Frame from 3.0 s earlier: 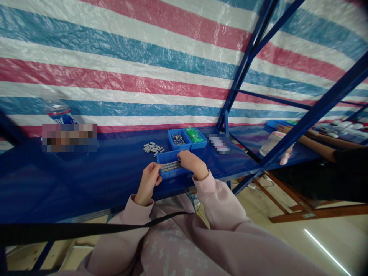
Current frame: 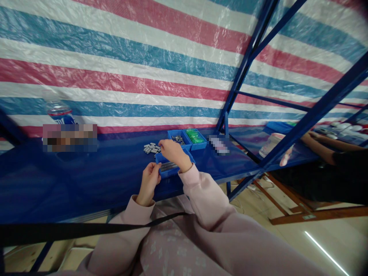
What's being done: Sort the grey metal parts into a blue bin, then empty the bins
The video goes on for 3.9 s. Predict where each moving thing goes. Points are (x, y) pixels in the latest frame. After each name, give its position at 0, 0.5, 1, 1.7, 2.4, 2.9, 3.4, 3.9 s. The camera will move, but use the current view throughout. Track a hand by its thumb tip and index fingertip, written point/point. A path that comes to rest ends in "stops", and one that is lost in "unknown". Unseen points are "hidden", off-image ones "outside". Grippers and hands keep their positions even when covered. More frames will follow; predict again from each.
small grey metal part: hidden hidden hidden (144, 158) (164, 160) hidden hidden hidden
right hand: (163, 146)/(159, 146) (153, 153)/(151, 151) (151, 154)/(149, 152) (146, 156)/(145, 157) (167, 155)/(164, 157) (165, 160)/(160, 160) (163, 161)/(160, 163) (162, 161)/(160, 164)

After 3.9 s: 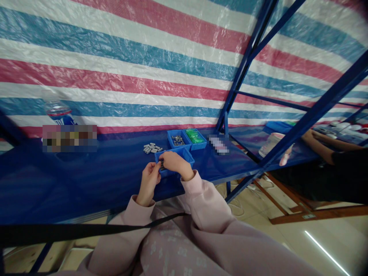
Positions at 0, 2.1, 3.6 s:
blue plastic bin: (173, 166) (160, 163) (171, 164)

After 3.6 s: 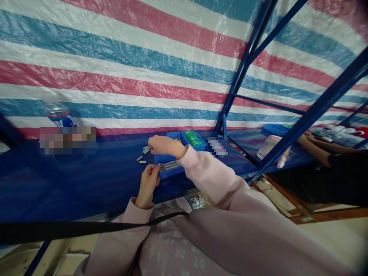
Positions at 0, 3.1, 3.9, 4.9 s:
small grey metal part: (142, 162) hidden (171, 161) hidden
right hand: (153, 151)/(151, 150) (144, 156)/(142, 157) (173, 156)/(171, 158) (148, 154)/(144, 155)

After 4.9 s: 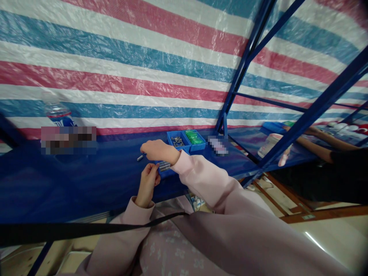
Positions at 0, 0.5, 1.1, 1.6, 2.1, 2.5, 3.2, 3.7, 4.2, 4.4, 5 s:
blue plastic bin: (168, 167) (176, 154) (179, 156) (172, 164) stops
small grey metal part: (140, 157) (138, 159) (135, 162) (174, 154) (177, 159) hidden hidden hidden hidden hidden hidden
right hand: (148, 153)/(145, 154) (138, 163)/(138, 167) (137, 159)/(136, 162) (175, 152)/(173, 153) (180, 154)/(175, 156) (180, 156)/(175, 157) (179, 156)/(175, 158) (163, 144)/(159, 144) (163, 148)/(156, 147) (161, 148)/(157, 147) (161, 150)/(158, 150)

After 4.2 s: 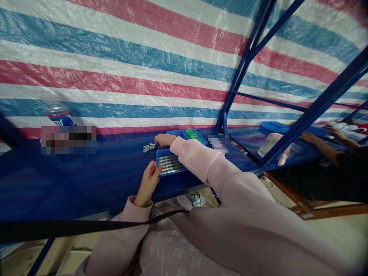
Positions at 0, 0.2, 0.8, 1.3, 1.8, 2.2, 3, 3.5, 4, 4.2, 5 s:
right hand: (163, 148)/(156, 146) (161, 148)/(157, 146) (161, 149)/(158, 149) (162, 149)/(159, 150) (163, 153)/(162, 154) (159, 156)/(157, 156) (162, 162)/(163, 164) (162, 163)/(163, 165) (152, 149)/(144, 149) (149, 151)/(141, 150) (148, 154)/(146, 153)

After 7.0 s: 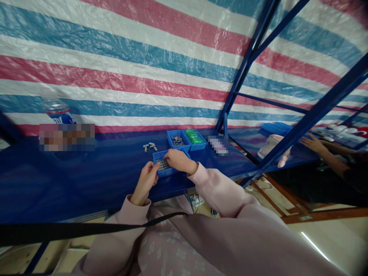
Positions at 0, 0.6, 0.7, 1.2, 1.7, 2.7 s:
blue plastic bin: (170, 164) (170, 164) (170, 164) (176, 161) stops
right hand: (168, 158)/(165, 161) (164, 161)/(166, 164) (166, 160)/(166, 163) (149, 151)/(147, 150) (140, 159)/(141, 159) (142, 153)/(141, 151)

